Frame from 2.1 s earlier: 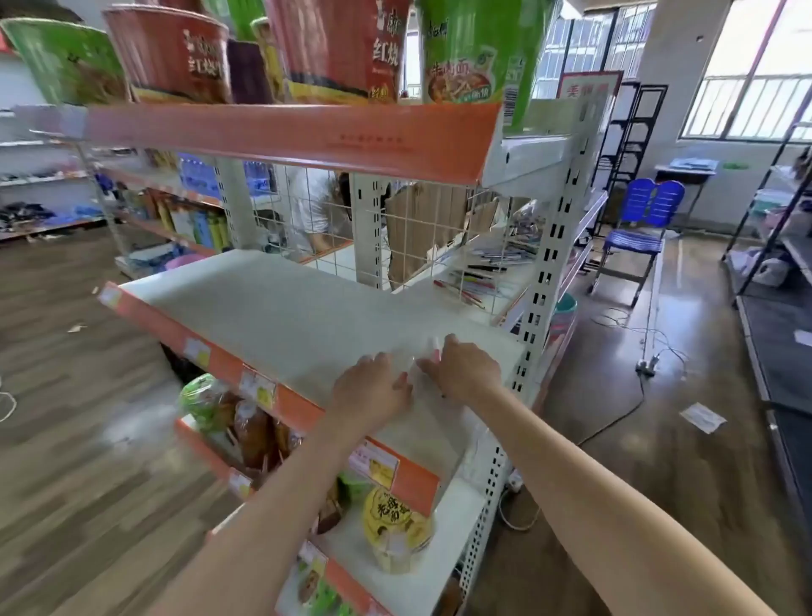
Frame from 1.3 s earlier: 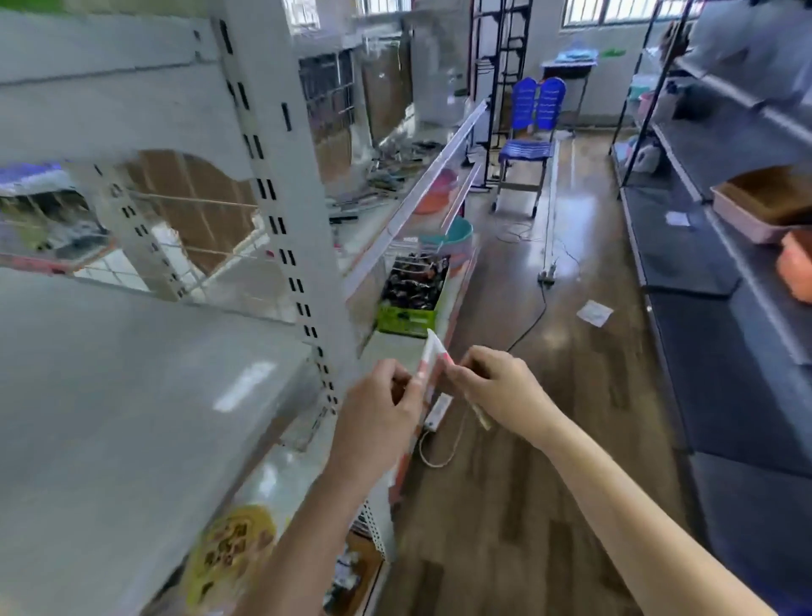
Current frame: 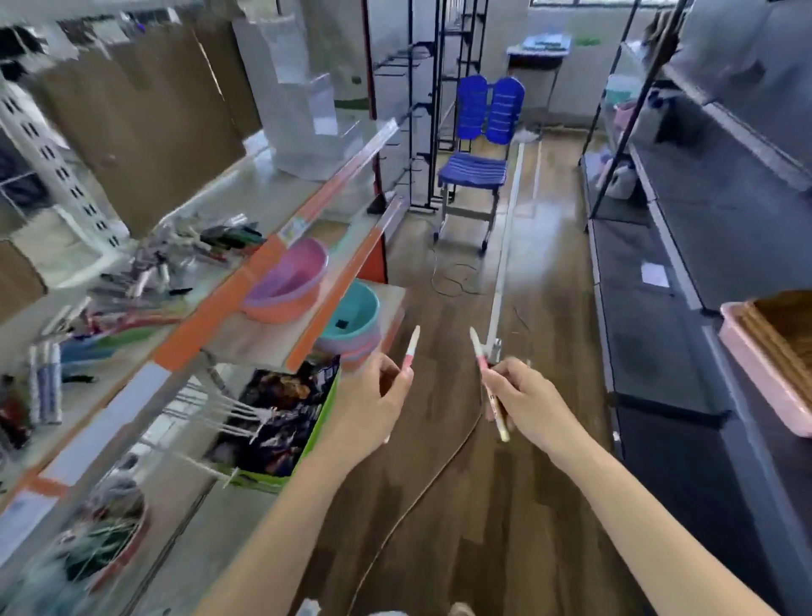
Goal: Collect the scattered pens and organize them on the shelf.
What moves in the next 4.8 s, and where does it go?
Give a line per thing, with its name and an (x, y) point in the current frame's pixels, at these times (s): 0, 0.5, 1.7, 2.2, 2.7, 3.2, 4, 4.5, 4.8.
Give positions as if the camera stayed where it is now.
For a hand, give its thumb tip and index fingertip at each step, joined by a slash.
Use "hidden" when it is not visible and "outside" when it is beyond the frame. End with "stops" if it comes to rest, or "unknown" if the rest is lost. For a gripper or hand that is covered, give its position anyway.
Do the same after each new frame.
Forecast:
pink and yellow pen with white tip: (490, 385) (434, 232) (246, 192) (218, 195) (232, 183) hidden hidden hidden hidden
pink and yellow pen with white tip: (403, 376) (386, 241) (223, 208) (214, 210) hidden hidden hidden hidden hidden
bunch of assorted pens: (101, 324) (101, 324) (101, 324) (101, 324) (101, 324) (2, 584) (55, 514) (47, 508) (53, 500)
left hand: (409, 363)/(398, 381) (387, 236)/(383, 244) (226, 208)/(222, 213) (213, 210)/(207, 216) (178, 229)/(166, 232) outside outside outside outside
right hand: (485, 368)/(485, 392) (432, 230)/(433, 236) (246, 205)/(247, 204) (220, 208)/(224, 210) (217, 220)/(218, 232) (38, 356)/(33, 382) outside outside outside

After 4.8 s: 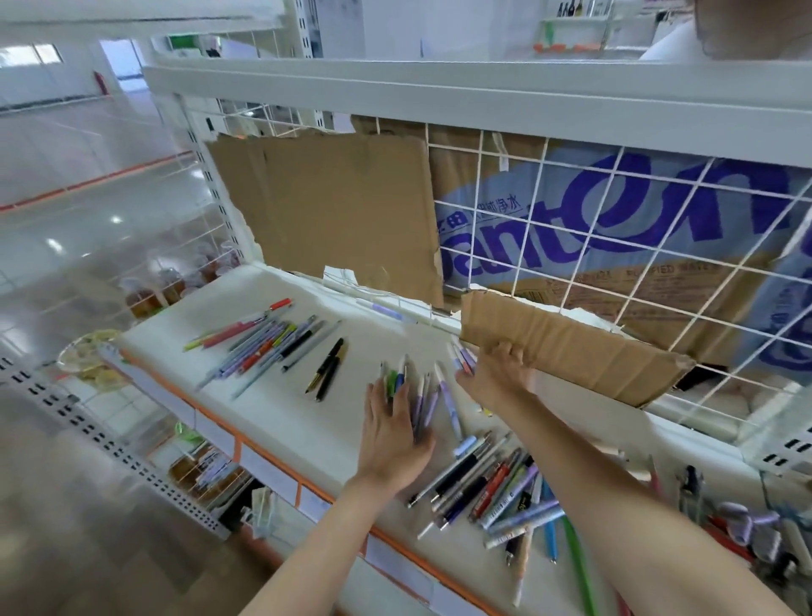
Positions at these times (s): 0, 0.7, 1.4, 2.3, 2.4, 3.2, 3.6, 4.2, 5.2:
bunch of assorted pens: (450, 445) (448, 443) (438, 441) (401, 444) (401, 444) (294, 355) (299, 370) (421, 451) (591, 547)
left hand: (428, 425)/(408, 376) (440, 404)/(433, 369) (433, 452)/(440, 405) (260, 338)/(255, 324) (250, 333)/(240, 315) (280, 339)/(278, 328) (287, 349)/(285, 337) (387, 398)/(380, 367) (551, 493)/(506, 445)
right hand: (461, 364)/(488, 348) (449, 380)/(448, 396) (406, 324)/(398, 314) (345, 388)/(338, 390) (337, 376)/(327, 377) (271, 310)/(263, 298) (279, 335)/(278, 335) (370, 385)/(375, 384) (513, 451)/(504, 446)

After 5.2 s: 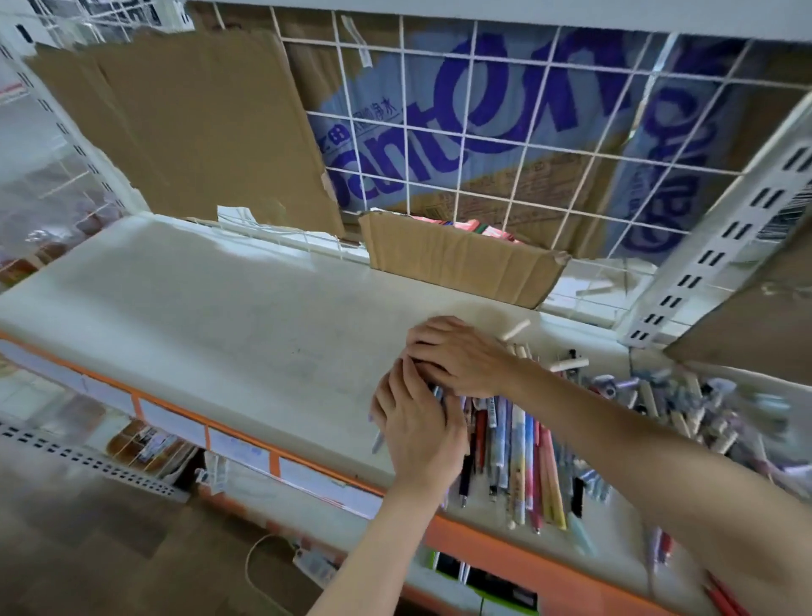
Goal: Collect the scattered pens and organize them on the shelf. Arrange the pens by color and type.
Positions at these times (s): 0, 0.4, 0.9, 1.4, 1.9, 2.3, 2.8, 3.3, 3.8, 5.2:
bunch of assorted pens: (488, 432) (512, 435) (502, 423) (502, 430) (546, 432) (552, 439) (545, 428) (555, 439) (556, 438) (551, 444)
left hand: (445, 391)/(410, 358) (499, 406)/(443, 352) (475, 372)/(441, 330) (492, 379)/(444, 326) (669, 488)/(635, 419) (636, 504)/(624, 461) (733, 429)/(731, 394) (726, 453)/(706, 405) outside/(796, 445) (654, 542)/(644, 459)
right hand: (413, 361)/(410, 360) (458, 360)/(438, 349) (505, 338)/(497, 329) (543, 351)/(530, 344) (755, 463)/(732, 442) (729, 468)/(729, 442) (791, 427)/(773, 410) (718, 398)/(691, 400) outside (694, 477)/(684, 448)

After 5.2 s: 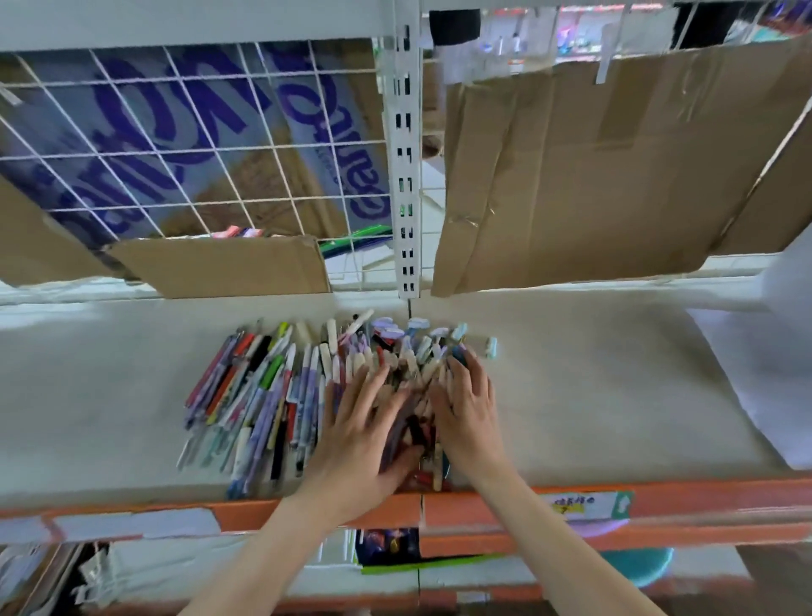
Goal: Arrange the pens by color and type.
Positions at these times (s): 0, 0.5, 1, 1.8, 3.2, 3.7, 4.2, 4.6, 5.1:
pink and yellow pen with white tip: (656, 313) (656, 313) (656, 313) (656, 313) (656, 313) (413, 419) (381, 371) (374, 380) (383, 371)
bunch of assorted pens: (336, 400) (323, 399) (311, 396) (310, 393) (327, 390) stops
left hand: (418, 445)/(406, 383) (344, 406)/(334, 367) (330, 403)/(322, 361) (318, 410)/(313, 399) (356, 386)/(345, 386) (408, 395)/(390, 395) (390, 373)/(393, 384) (380, 379)/(382, 385) (383, 374)/(392, 381)
right hand: (438, 382)/(444, 365) (385, 380)/(407, 334) (376, 381)/(390, 336) (409, 373)/(407, 357) (446, 391)/(439, 390) (415, 386)/(426, 399) (422, 325)/(436, 333) (424, 298)/(425, 309) (432, 297)/(438, 307)

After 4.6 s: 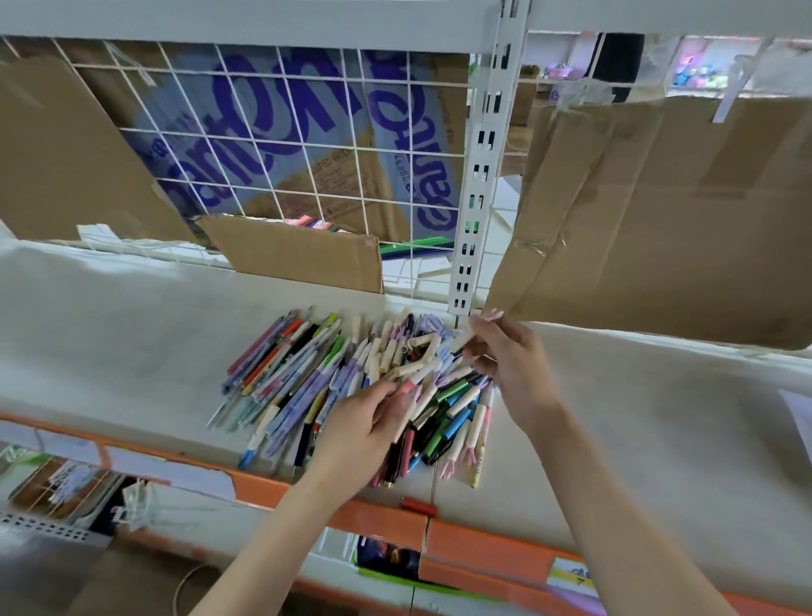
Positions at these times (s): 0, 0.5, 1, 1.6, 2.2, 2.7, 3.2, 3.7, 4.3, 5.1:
pink and yellow pen with white tip: (403, 391) (412, 387) (424, 377) (563, 424) (583, 426) stops
pink and yellow pen with white tip: hidden hidden hidden hidden hidden hidden hidden (420, 397) (444, 412) (488, 385)
cream pen cap with pink ears: (477, 326) (487, 326) (460, 331) (552, 359) (575, 387) stops
cream pen cap with pink ears: (473, 434) (473, 434) (473, 434) (473, 434) (473, 434) (473, 434) (474, 446) (475, 457) (517, 357) (514, 352)
left hand: (409, 393)/(411, 398) (413, 388)/(421, 396) (429, 374)/(436, 393) (415, 398)/(418, 396) (437, 409)/(433, 408) (425, 416)/(425, 411) (461, 416)/(448, 415) (422, 392)/(430, 400) (449, 405)/(451, 407) (491, 390)/(490, 423)
right hand: (471, 319)/(470, 331) (479, 320)/(483, 332) (452, 328)/(450, 344) (543, 371)/(549, 366) (522, 383)/(529, 399) (477, 399)/(509, 426) (485, 402)/(502, 426) (480, 448)/(473, 442) (505, 359)/(496, 356) (494, 373)/(481, 360)

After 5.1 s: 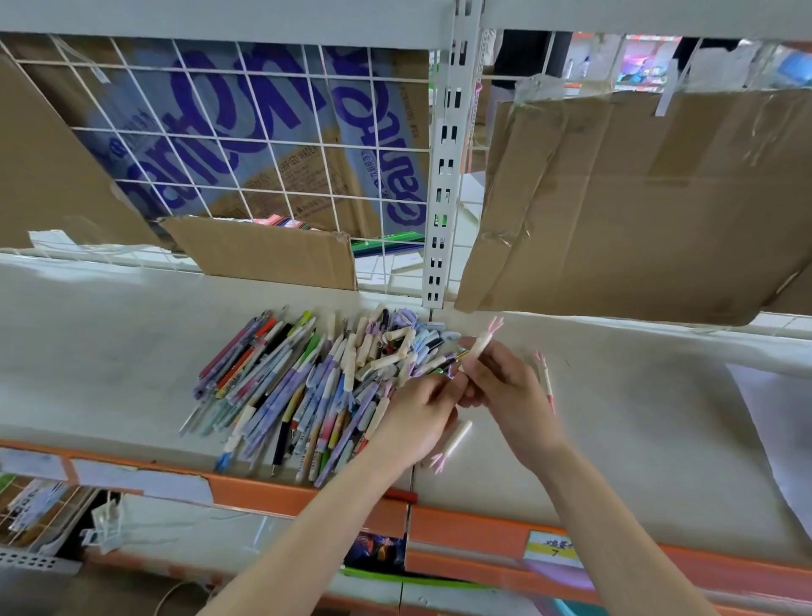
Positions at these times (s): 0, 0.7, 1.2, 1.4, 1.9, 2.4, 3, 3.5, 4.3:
pink and yellow pen with white tip: (459, 371) (547, 405) (541, 411) stops
cream pen cap with pink ears: (483, 339) (510, 358) (529, 372) stops
slim lavender pen: hidden hidden (346, 435) (345, 434) (361, 393) (399, 380) (417, 386) (420, 381) (498, 394)
small lavender pen cap: hidden hidden (477, 369) (477, 369) (477, 369) (490, 367) (470, 346) (453, 353) (499, 332)
left hand: (464, 377)/(464, 409) (379, 398)/(375, 396) (332, 407)/(337, 403) (340, 421)/(333, 418) (356, 411)/(347, 415) (389, 402)/(382, 408) (393, 407)/(387, 408) (399, 401)/(396, 402) (432, 402)/(438, 399)
right hand: (466, 361)/(454, 349) (523, 376)/(534, 354) (390, 414)/(371, 407) (384, 409)/(369, 410) (426, 388)/(416, 386) (518, 372)/(496, 362) (471, 341)/(468, 348) (458, 346)/(446, 338) (486, 339)/(497, 324)

